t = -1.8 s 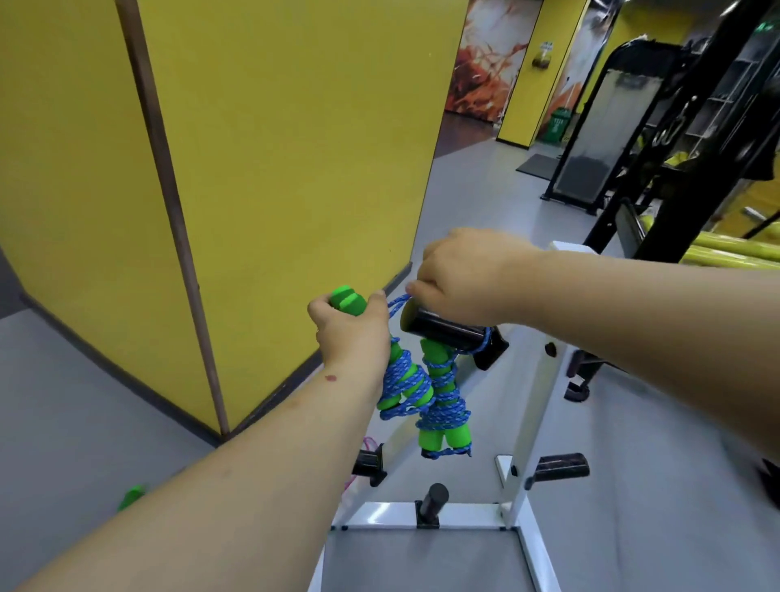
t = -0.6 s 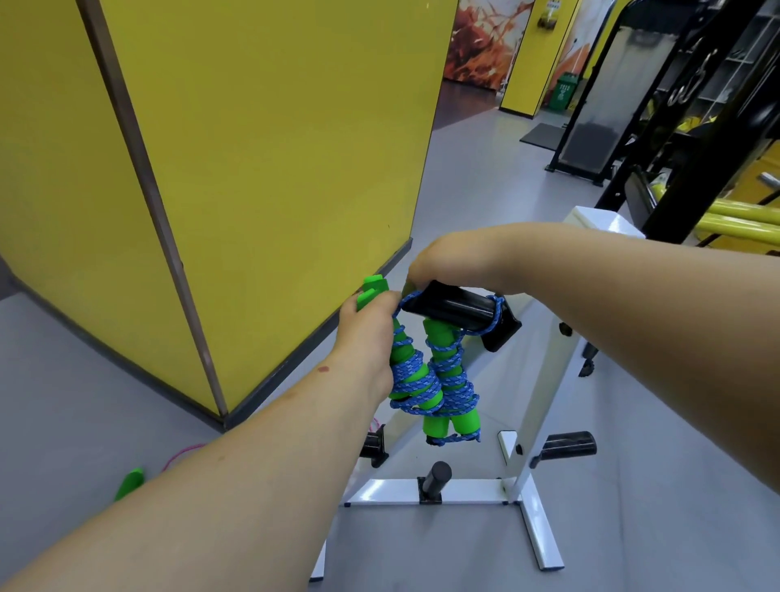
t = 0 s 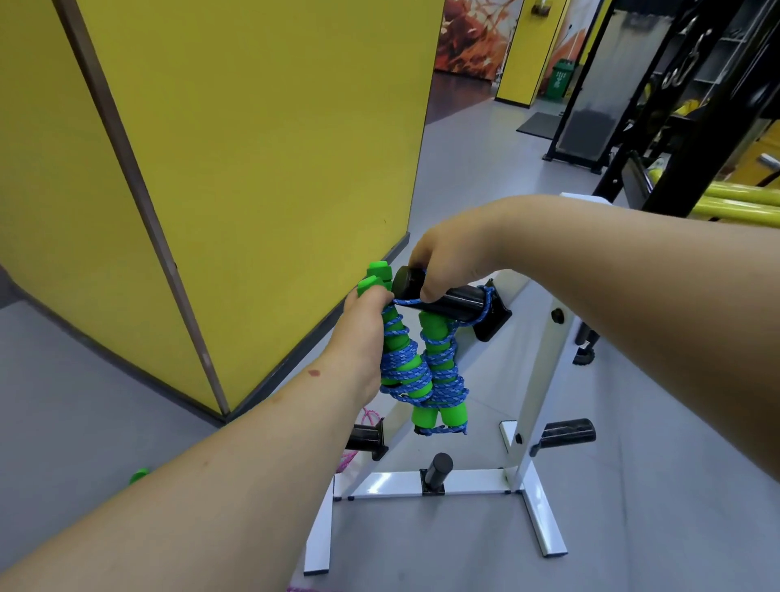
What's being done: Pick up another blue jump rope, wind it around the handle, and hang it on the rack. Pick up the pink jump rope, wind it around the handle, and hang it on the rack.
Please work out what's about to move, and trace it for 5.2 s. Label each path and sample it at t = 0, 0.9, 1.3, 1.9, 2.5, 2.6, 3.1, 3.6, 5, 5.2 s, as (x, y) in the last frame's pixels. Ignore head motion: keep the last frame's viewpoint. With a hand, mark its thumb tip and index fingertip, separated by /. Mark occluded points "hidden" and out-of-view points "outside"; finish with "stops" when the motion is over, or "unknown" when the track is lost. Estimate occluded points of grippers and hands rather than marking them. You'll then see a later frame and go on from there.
blue jump rope with green handles: (399, 344) (409, 361) (404, 365) (396, 371) stops
pink jump rope with green handles: hidden outside outside outside outside outside (158, 547) (59, 354) (7, 452) (48, 433)
left hand: (390, 294)/(395, 295) (392, 330)/(378, 270) (337, 360)/(342, 266) outside/(88, 535) outside outside (144, 556)/(148, 533) (18, 397)/outside outside (21, 452)/(3, 443)
right hand: (419, 295)/(418, 284) (446, 314)/(452, 290) (392, 354)/(393, 270) (224, 582)/(209, 501) outside/(170, 583) outside/(174, 584) outside/(153, 562) outside/(5, 399) outside outside

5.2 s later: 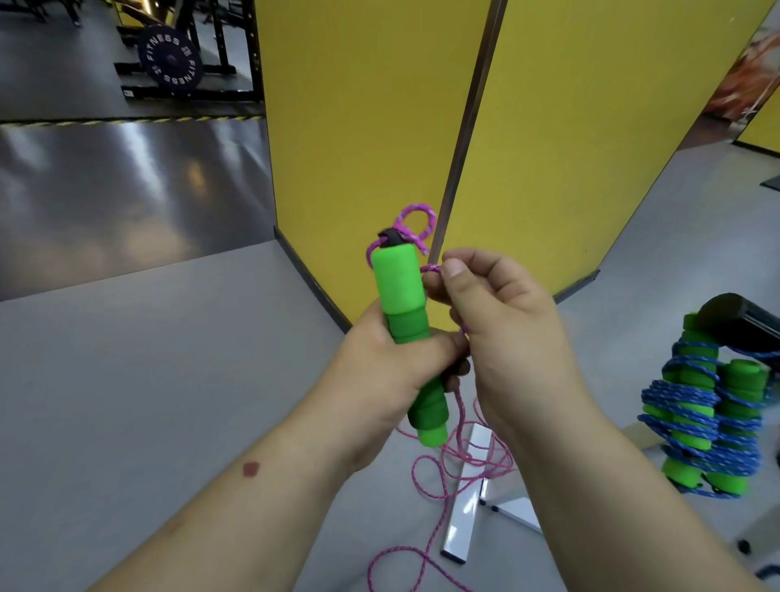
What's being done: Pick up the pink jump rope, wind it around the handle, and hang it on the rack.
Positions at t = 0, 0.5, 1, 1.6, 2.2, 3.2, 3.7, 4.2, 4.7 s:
pink jump rope with green handles: (409, 336) (406, 336) (364, 306) (401, 318) (405, 322) (449, 218) hidden hidden hidden
left hand: (467, 340)/(460, 329) (457, 326)/(444, 311) (405, 297)/(385, 293) (451, 316)/(434, 315) (461, 318)/(450, 307) (521, 208)/(484, 199) unknown
right hand: (452, 265)/(444, 264) (458, 266)/(430, 269) (433, 344)/(415, 366) (442, 296)/(402, 322) (456, 284)/(423, 309) (558, 146)/(522, 143) unknown

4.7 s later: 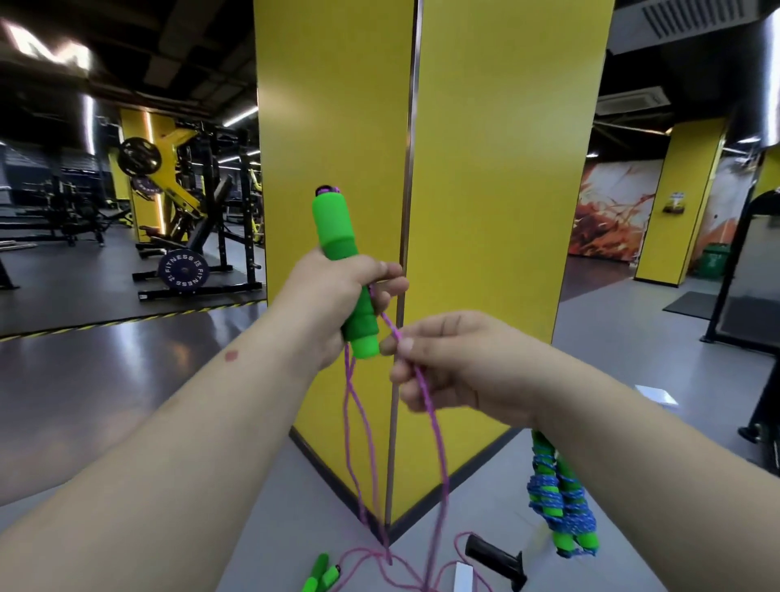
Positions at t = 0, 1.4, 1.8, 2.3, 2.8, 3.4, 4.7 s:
pink jump rope with green handles: (346, 276) (340, 287) (361, 316) (370, 332) (365, 328) (382, 320) (376, 354)
left hand: (383, 265)/(383, 265) (387, 282)/(389, 276) (404, 307)/(388, 296) (415, 323)/(398, 312) (413, 321)/(394, 311) (418, 299)/(409, 290) (414, 357)/(394, 331)
right hand: (397, 339)/(385, 354) (386, 273)/(367, 310) (394, 247)/(388, 255) (404, 236)/(391, 244) (396, 245)/(387, 250) (409, 257)/(395, 280) (452, 258)/(436, 299)

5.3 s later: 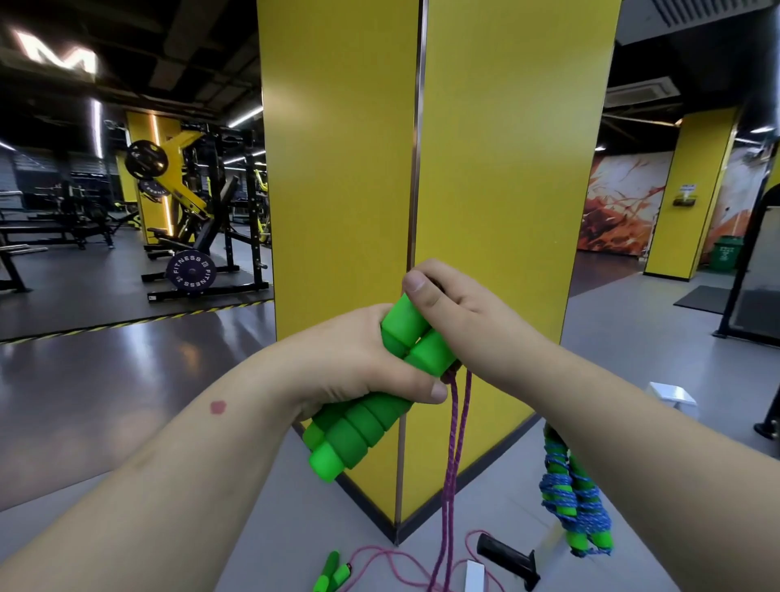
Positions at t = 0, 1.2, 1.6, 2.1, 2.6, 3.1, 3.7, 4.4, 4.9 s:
pink jump rope with green handles: (384, 385) (405, 341) (373, 355) (372, 311) (427, 372) (375, 310) (367, 280) (371, 310) (382, 238)
left hand: (440, 397)/(435, 351) (394, 399)/(404, 385) (348, 381)/(369, 364) (376, 345)/(374, 310) (395, 419)/(437, 374) (347, 321)/(353, 292) (346, 303)/(340, 272) (352, 318)/(358, 292) (355, 264)/(358, 262)
right hand: (404, 274)/(406, 305) (432, 297)/(459, 311) (426, 356)/(456, 366) (410, 335)/(417, 372) (418, 324)/(429, 321) (409, 351)/(423, 378) (400, 339)/(407, 372) (388, 330)/(404, 351) (381, 341)/(388, 370)

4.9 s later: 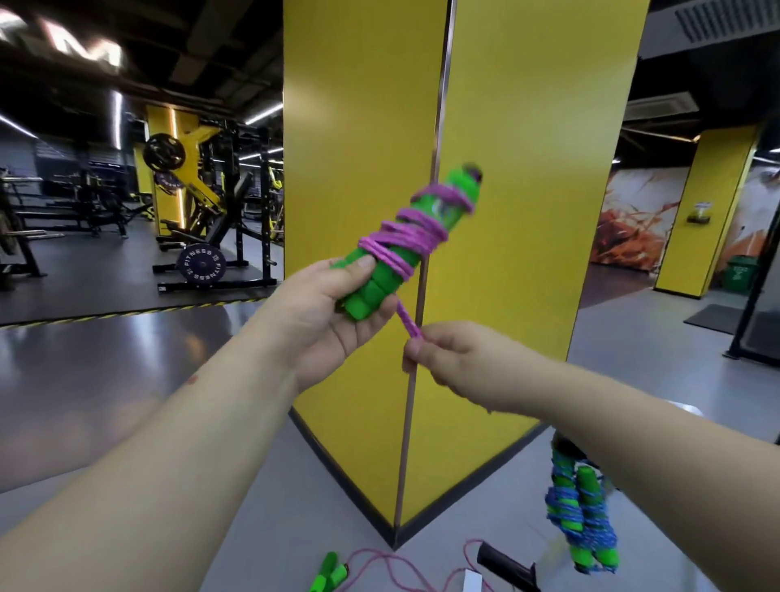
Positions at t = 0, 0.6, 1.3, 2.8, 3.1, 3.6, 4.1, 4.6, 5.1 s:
pink jump rope with green handles: (408, 242) (430, 378) (418, 278) (400, 330) (424, 371) (446, 422) (435, 511) (463, 553) (473, 568)
left hand: (381, 266)/(382, 264) (409, 328)/(427, 284) (382, 301)/(374, 290) (419, 368)/(426, 357) (448, 399)/(452, 392) (463, 447)/(454, 433) (442, 518)/(434, 490) (473, 558)/(474, 546) (481, 564)/(483, 562)
right hand: (402, 344)/(407, 373) (433, 285)/(437, 292) (420, 319)/(417, 308) (460, 356)/(447, 332) (485, 392)/(474, 367) (488, 446)/(472, 428) (452, 504)/(453, 511) (475, 550)/(473, 555) (481, 546)/(479, 550)

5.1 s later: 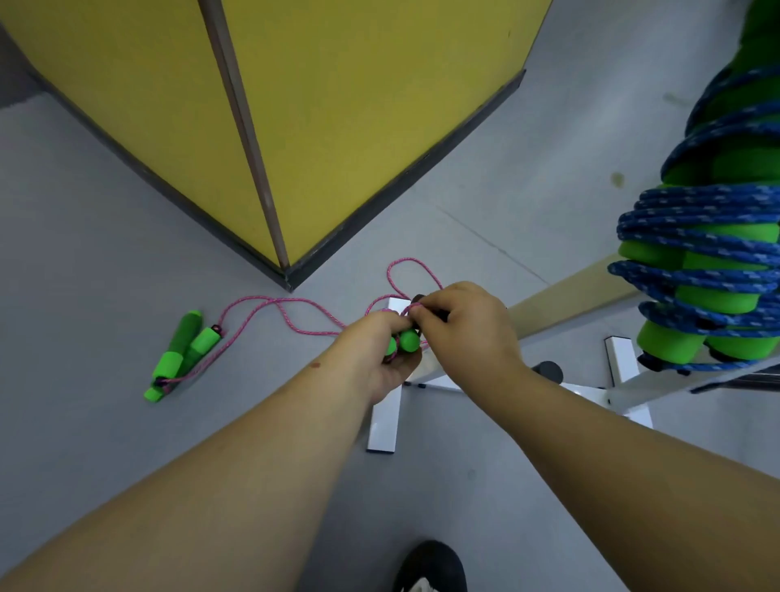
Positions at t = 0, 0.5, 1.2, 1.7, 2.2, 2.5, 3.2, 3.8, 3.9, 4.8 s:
pink jump rope with green handles: (400, 338) (399, 335) (411, 351) (414, 356) (422, 365) (408, 361) (434, 371) (468, 383) (467, 389) (461, 376)
left hand: (414, 328)/(418, 322) (413, 322)/(418, 323) (415, 309)/(407, 322) (415, 310)/(416, 325) (414, 283)/(408, 293) (409, 302)/(411, 277) (413, 329)/(420, 313) (461, 351)/(454, 327) (463, 355)/(456, 327) (358, 355)/(383, 270)
right hand: (416, 306)/(412, 311) (425, 303)/(428, 309) (438, 292)/(428, 292) (435, 291)/(413, 290) (434, 297)/(416, 298) (427, 316)/(415, 311) (432, 327)/(425, 317) (469, 340)/(469, 310) (474, 343)/(474, 310) (538, 371)/(501, 298)

